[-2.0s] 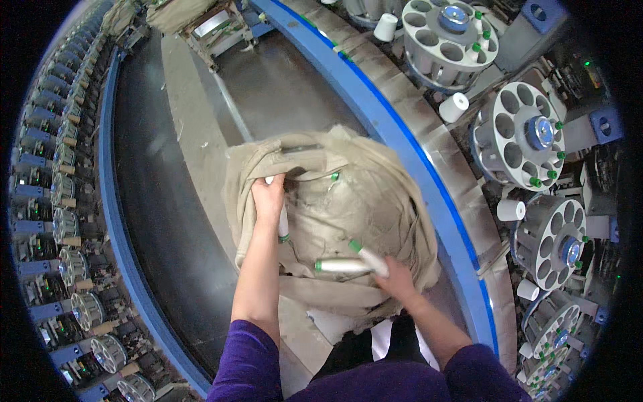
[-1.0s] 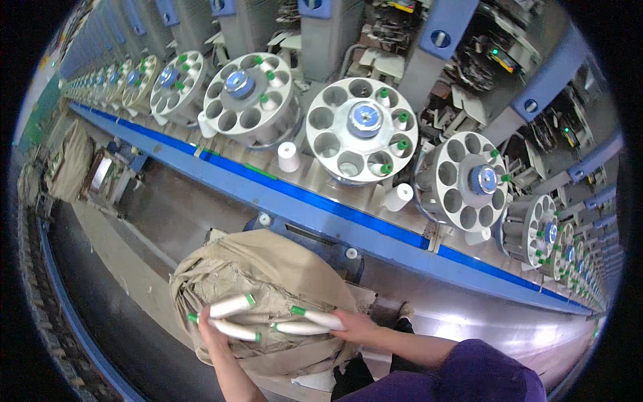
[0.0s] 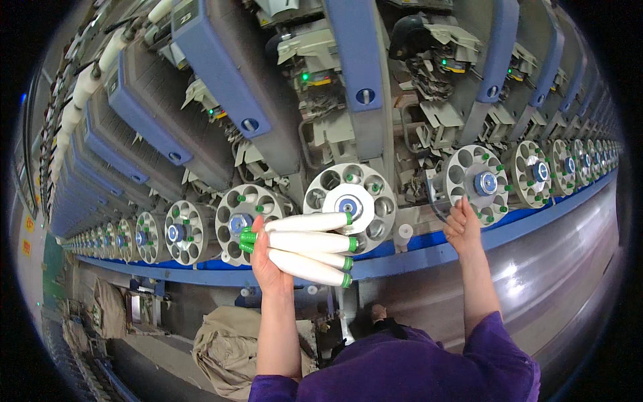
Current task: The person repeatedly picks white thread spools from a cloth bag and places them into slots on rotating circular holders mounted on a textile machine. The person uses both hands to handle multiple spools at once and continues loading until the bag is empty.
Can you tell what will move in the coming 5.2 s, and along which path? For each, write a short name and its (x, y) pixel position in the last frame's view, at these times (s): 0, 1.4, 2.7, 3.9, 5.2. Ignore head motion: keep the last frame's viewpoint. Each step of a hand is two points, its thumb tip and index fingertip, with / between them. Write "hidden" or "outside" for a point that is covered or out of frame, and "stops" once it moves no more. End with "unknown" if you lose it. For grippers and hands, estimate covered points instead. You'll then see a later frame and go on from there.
empty beige cloth bag: (236, 347) (236, 347) (236, 347) (236, 347) (89, 343)
bunch of white thread spools: (306, 246) (277, 250) (273, 267) hidden hidden
left hand: (261, 233)/(261, 217) (246, 240)/(238, 216) (239, 266)/(229, 248) (301, 272)/(273, 259) (108, 371)/(111, 372)
right hand: (447, 202)/(443, 210) (370, 244)/(369, 249) (437, 177)/(436, 182) (363, 177)/(368, 180) (148, 299)/(154, 299)

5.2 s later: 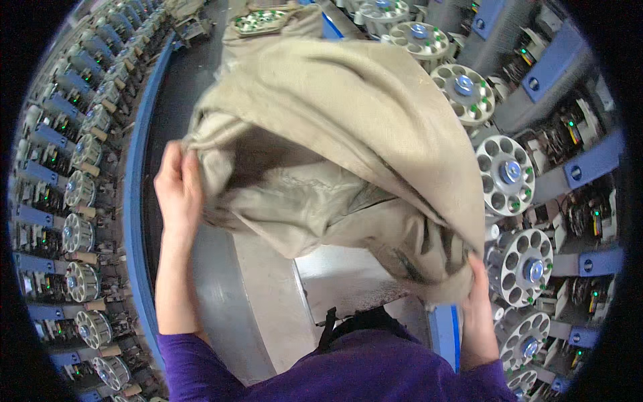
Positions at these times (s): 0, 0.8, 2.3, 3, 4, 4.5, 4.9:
empty beige cloth bag: (337, 166) (220, 222) (185, 193) (295, 32) stops
beige cloth bag full of spools: (269, 26) (269, 26) (286, 36) (310, 137) (341, 294) stops
bunch of white thread spools: hidden hidden hidden hidden (278, 208) outside outside
left hand: (191, 152)/(193, 156) (136, 253)/(139, 252) (135, 150)/(136, 154) (293, 138)/(304, 127) (294, 208)/(300, 199) outside outside
right hand: (470, 254)/(459, 246) (276, 118)/(278, 112) (350, 77)/(348, 75) (365, 245)/(362, 230) (371, 337)/(384, 329) outside outside

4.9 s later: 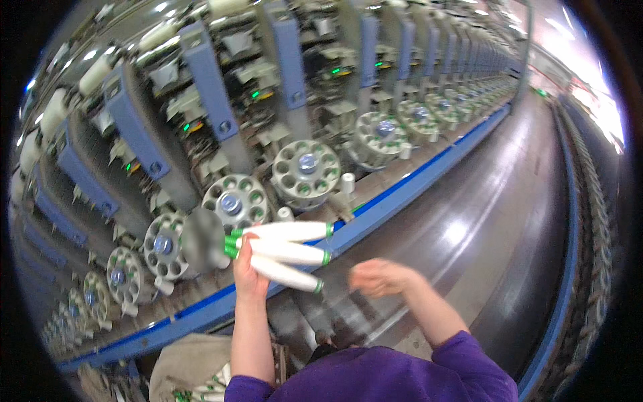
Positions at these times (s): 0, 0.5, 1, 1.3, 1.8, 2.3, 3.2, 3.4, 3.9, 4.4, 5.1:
bunch of white thread spools: (284, 253) (262, 219) (267, 190) (272, 183) (270, 186) (289, 202) (302, 260) (290, 297) hidden hidden hidden
bunch of white thread spools: hidden hidden hidden hidden hidden hidden hidden hidden hidden (260, 395) (251, 332)
left hand: (245, 240)/(256, 235) (225, 210)/(236, 207) (231, 193)/(241, 187) (238, 186)/(248, 180) (242, 188)/(248, 184) (274, 183)/(279, 187) (280, 236)/(286, 240) (259, 277)/(264, 284) (265, 398)/(262, 397) (265, 401)/(259, 395) (217, 325)/(227, 325)
right hand: (367, 265)/(364, 276) (307, 199)/(296, 202) (325, 155)/(320, 165) (349, 131)/(348, 133) (348, 126)/(348, 129) (362, 93)/(360, 100) (298, 159)/(296, 159) (324, 154)/(322, 151) (252, 323)/(247, 325) (272, 371)/(260, 368) (264, 316)/(265, 317)

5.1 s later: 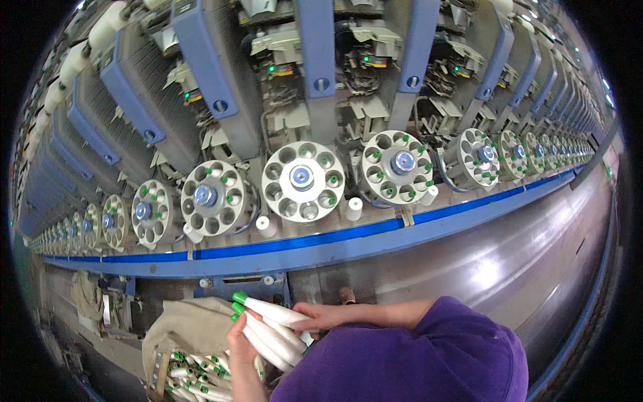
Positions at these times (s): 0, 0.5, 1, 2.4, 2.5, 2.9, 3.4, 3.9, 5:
bunch of white thread spools: (271, 332) (281, 193) (268, 181) (239, 218) (239, 214) (242, 214) (239, 210) (247, 203) (259, 193)
left hand: (238, 314)/(249, 314) (233, 172)/(240, 163) (226, 163)/(225, 156) (211, 199)/(210, 198) (202, 203)/(204, 201) (205, 206)/(207, 200) (206, 205)/(204, 201) (210, 197)/(212, 190) (259, 183)/(248, 177)
right hand: (292, 322)/(291, 318) (353, 197)/(358, 215) (318, 162)/(313, 173) (271, 203)/(268, 201) (294, 189)/(289, 189) (322, 151)/(312, 164) (303, 185)/(304, 193) (299, 184)/(294, 189) (373, 125)/(367, 124)

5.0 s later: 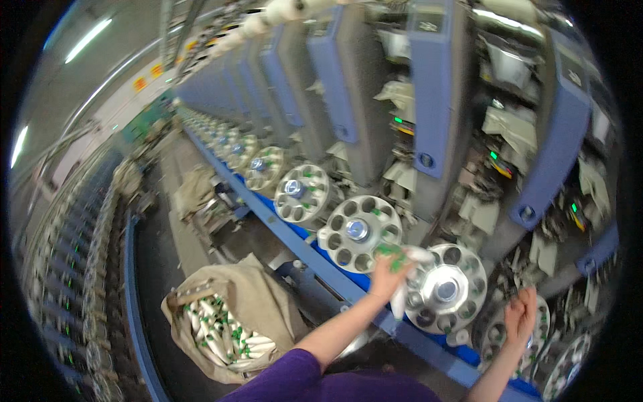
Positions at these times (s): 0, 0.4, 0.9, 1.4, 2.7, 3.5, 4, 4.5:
bunch of white thread spools: (402, 273) (380, 290) (350, 293) (362, 301) hidden hidden hidden hidden
left hand: (409, 265)/(405, 251) (369, 265)/(373, 241) (318, 276)/(309, 251) (329, 282)/(323, 257) (401, 266)/(400, 260) (399, 274)/(398, 269) (241, 342)/(241, 340) (242, 332)/(245, 328)
right hand: (531, 297)/(529, 292) (409, 302)/(408, 306) (396, 325)/(396, 322) (465, 287)/(459, 284) (451, 290)/(451, 285) (469, 278)/(472, 275) (272, 349)/(273, 343) (266, 357)/(267, 349)

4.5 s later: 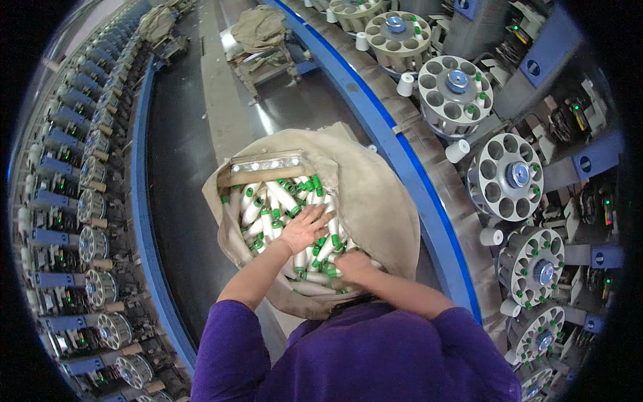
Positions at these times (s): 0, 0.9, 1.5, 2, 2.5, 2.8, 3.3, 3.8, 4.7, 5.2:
bunch of white thread spools: hidden (365, 214) (423, 241) (545, 202) (527, 182) (519, 176) (514, 174) (516, 198) (497, 200) (445, 124)
left hand: (318, 235)/(323, 230) (386, 187)/(390, 175) (443, 208)/(446, 195) (555, 154)/(552, 157) (535, 140)/(531, 141) (527, 132)/(523, 133) (519, 136)/(514, 133) (523, 154)/(521, 155) (508, 207)/(517, 198) (437, 97)/(444, 79)
right hand: (340, 272)/(341, 261) (453, 184)/(446, 180) (442, 266)/(437, 251) (543, 227)/(526, 220) (547, 305)/(545, 302) (535, 216)/(527, 212) (500, 229)/(493, 229) (553, 293)/(549, 280) (566, 277)/(552, 283) (496, 225)/(486, 231)

